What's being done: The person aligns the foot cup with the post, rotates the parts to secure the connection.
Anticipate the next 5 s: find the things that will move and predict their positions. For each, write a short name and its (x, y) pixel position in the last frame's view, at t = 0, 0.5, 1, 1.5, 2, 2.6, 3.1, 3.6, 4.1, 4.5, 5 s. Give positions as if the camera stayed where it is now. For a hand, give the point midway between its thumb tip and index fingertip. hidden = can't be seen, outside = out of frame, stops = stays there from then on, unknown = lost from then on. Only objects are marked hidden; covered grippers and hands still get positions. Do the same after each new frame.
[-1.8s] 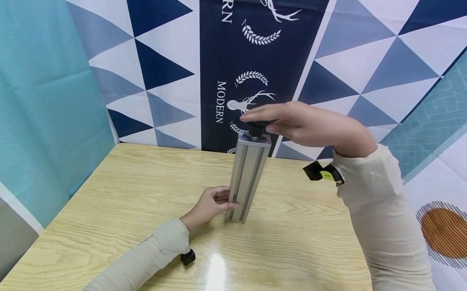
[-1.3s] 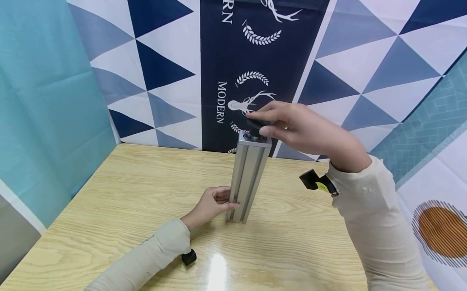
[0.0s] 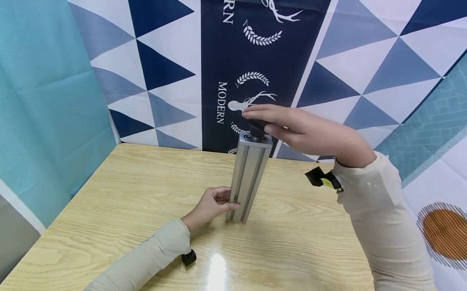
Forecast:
right hand: (263, 122) (261, 127) (262, 127) (261, 118) (261, 128) (263, 127) (260, 122) (264, 127) stops

